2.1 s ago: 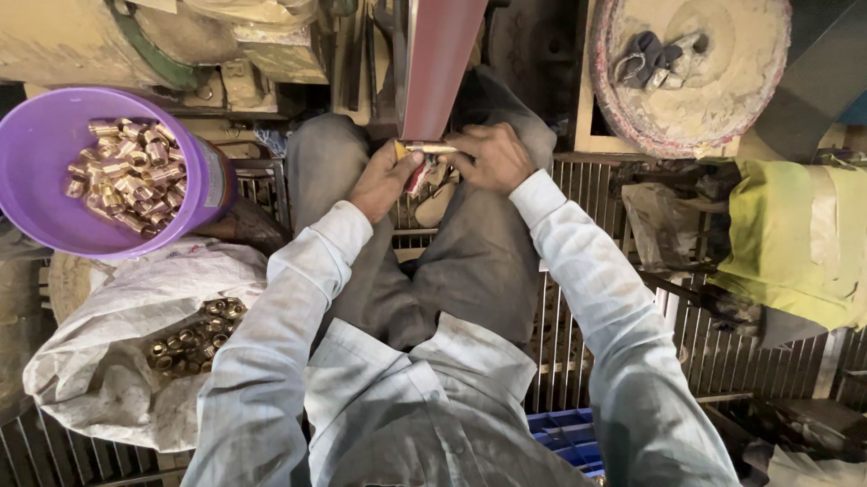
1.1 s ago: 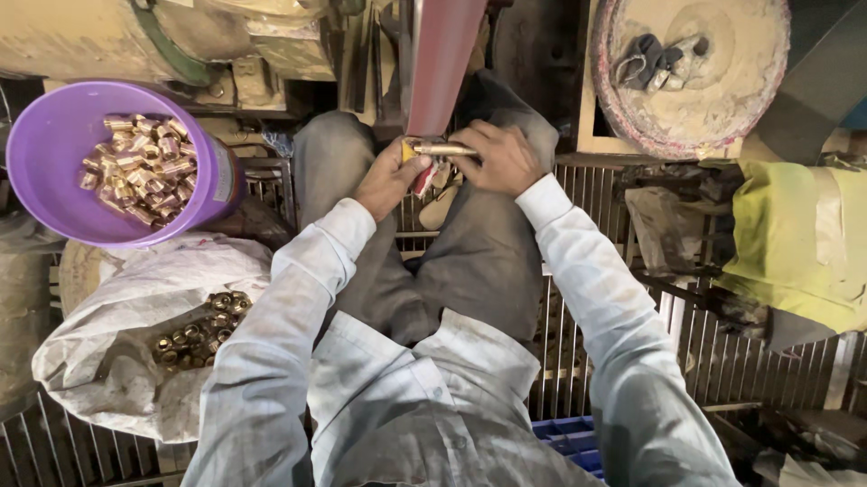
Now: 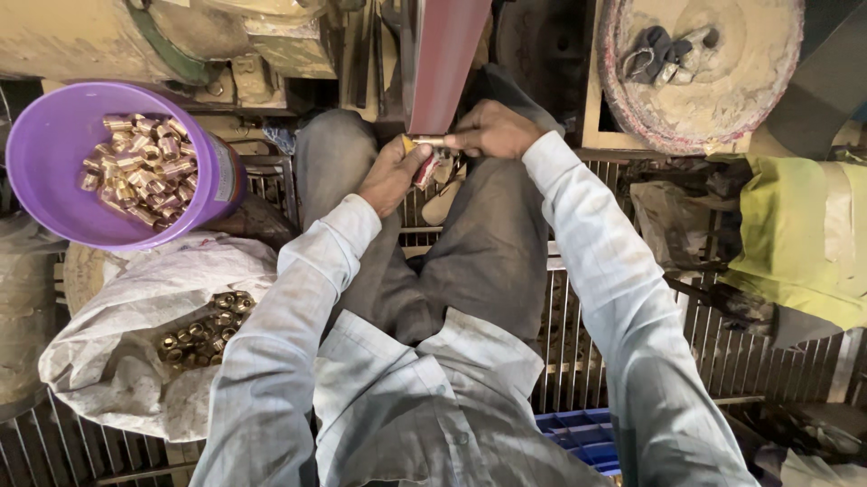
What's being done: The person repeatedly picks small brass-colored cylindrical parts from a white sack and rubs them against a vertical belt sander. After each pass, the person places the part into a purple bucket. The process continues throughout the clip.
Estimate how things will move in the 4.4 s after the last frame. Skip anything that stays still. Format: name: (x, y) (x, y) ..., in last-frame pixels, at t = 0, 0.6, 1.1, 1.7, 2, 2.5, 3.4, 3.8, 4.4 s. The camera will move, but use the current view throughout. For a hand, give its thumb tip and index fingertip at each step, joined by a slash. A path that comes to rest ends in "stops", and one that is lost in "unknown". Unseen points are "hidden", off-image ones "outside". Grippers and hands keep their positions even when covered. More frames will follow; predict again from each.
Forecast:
brass cylindrical part: (431, 141) (441, 150) (434, 141) (431, 143) (424, 230) (415, 273) (422, 249) (436, 159) (436, 146)
yellow and red rag pad: (421, 162) (423, 172) (420, 164) (419, 165) (403, 250) (384, 286) (396, 257) (422, 177) (421, 166)
left hand: (429, 146)/(438, 145) (431, 159)/(438, 147) (428, 149)/(437, 149) (428, 148)/(438, 151) (414, 240)/(417, 210) (397, 288)/(407, 250) (399, 257)/(409, 224) (426, 168)/(435, 157) (426, 151)/(435, 152)
right hand: (445, 143)/(462, 155) (454, 162)/(457, 142) (452, 151)/(451, 134) (445, 146)/(454, 156) (445, 251)/(444, 224) (437, 295)/(434, 269) (433, 271)/(438, 248) (452, 174)/(451, 154) (445, 157)/(444, 144)

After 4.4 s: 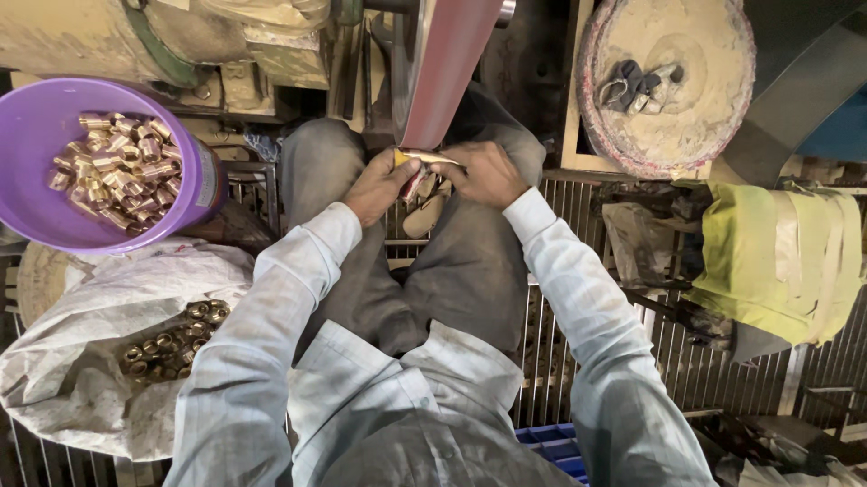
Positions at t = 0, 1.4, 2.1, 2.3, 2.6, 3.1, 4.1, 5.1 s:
brass cylindrical part: (427, 157) (349, 289) (340, 299) (362, 301) (382, 302) (435, 240) (438, 162) (436, 164)
yellow and red rag pad: (410, 176) (336, 301) hidden hidden hidden (414, 272) (423, 196) (425, 198)
left hand: (417, 162)/(425, 163) (341, 264)/(354, 277) (106, 158)/(96, 150) (107, 122)/(82, 126) (105, 161)/(126, 166) (433, 254)/(441, 245) (432, 169)/(435, 171) (435, 169)/(435, 176)
right hand: (436, 167)/(435, 155) (357, 299)/(373, 315) (351, 317)/(340, 319) (379, 327)/(358, 331) (400, 317)/(375, 337) (451, 253)/(455, 232) (455, 175)/(458, 156) (456, 167)/(454, 159)

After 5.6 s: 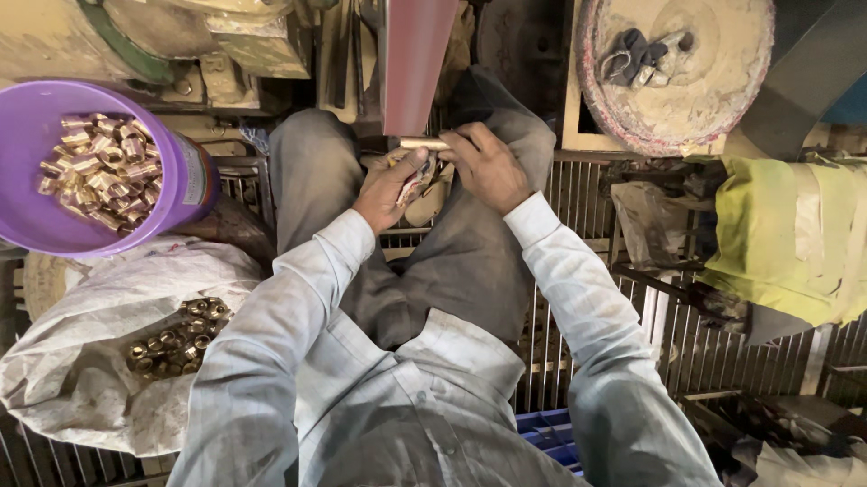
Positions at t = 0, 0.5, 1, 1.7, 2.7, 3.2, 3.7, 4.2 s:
brass cylindrical part: (423, 143) (420, 143) (420, 141) (419, 143) (394, 275) (383, 300) (369, 317) (384, 343)
yellow and red rag pad: (412, 179) (413, 178) (413, 177) (414, 178) (334, 315) (321, 331) (307, 348) (293, 364)
left hand: (420, 150)/(425, 153) (419, 150)/(423, 155) (419, 147)/(422, 154) (419, 148)/(422, 157) (340, 292)/(352, 283) (230, 321)/(208, 311) (227, 315)/(207, 305) (279, 334)/(292, 307)
right hand: (442, 155)/(442, 134) (444, 146)/(441, 134) (443, 150)/(441, 130) (442, 152)/(442, 133) (419, 287)/(403, 300) (388, 322)/(389, 325) (377, 335)/(369, 321) (385, 359)/(389, 339)

